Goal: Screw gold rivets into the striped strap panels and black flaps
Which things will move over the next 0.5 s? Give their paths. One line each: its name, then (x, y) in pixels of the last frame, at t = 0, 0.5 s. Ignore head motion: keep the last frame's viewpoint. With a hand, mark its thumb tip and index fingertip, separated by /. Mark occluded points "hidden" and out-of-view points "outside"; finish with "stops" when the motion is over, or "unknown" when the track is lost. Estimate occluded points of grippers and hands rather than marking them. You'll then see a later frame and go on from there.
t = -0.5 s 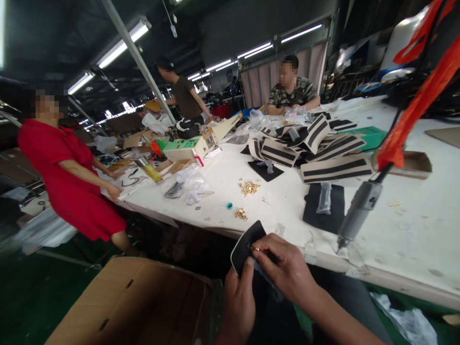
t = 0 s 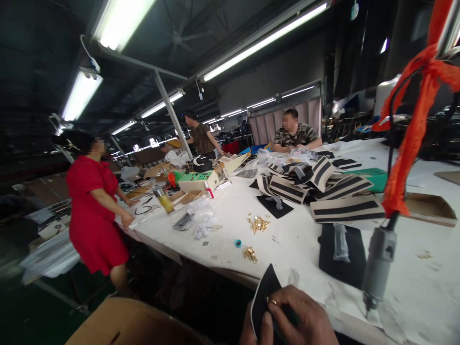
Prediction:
right hand: (272, 307)/(273, 312) (275, 313)/(275, 324)

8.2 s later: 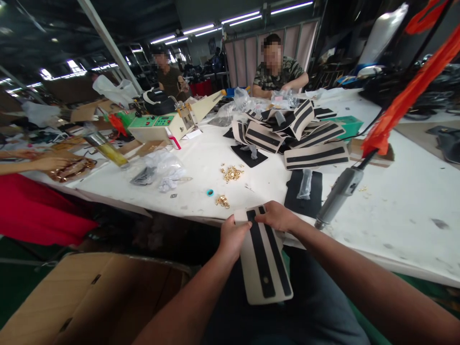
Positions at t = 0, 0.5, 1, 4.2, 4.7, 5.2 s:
beige striped panel with black backing: (263, 257) (265, 256) (265, 258) (257, 226) (266, 262) (258, 243)
left hand: (253, 223)/(248, 216) (252, 223)/(250, 217) (251, 223)/(251, 212) (262, 236)/(254, 223) (257, 225)/(253, 219) (259, 231)/(252, 226)

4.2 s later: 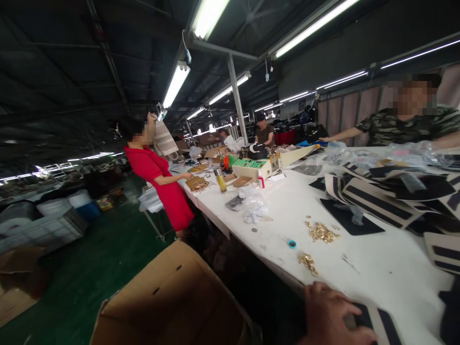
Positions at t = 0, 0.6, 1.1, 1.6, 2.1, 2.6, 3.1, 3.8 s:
beige striped panel with black backing: (374, 326) outside outside (373, 344) outside outside stops
left hand: outside/(367, 317) (377, 325)/(369, 310) (381, 338)/(364, 320) outside/(362, 320) outside/(363, 318) (383, 340)/(364, 318) (383, 342)/(363, 319) (380, 339)/(366, 319)

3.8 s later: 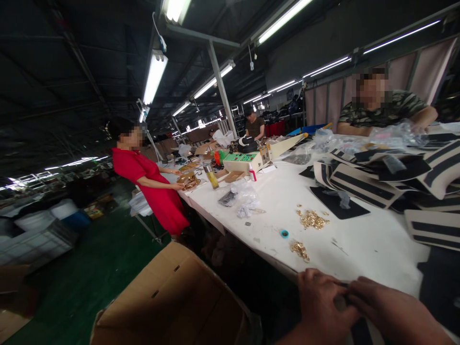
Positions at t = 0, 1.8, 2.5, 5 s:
beige striped panel with black backing: (367, 330) (357, 315) (366, 329) (371, 324)

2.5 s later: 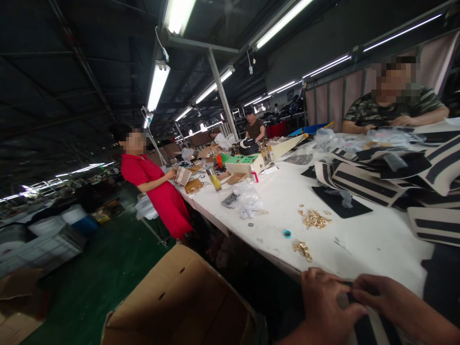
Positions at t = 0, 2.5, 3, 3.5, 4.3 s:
beige striped panel with black backing: (370, 327) (374, 321) (374, 324) outside outside
left hand: (369, 315)/(352, 295) (366, 311)/(349, 292) (368, 313)/(352, 293) (362, 298)/(355, 285) (366, 297)/(358, 285)

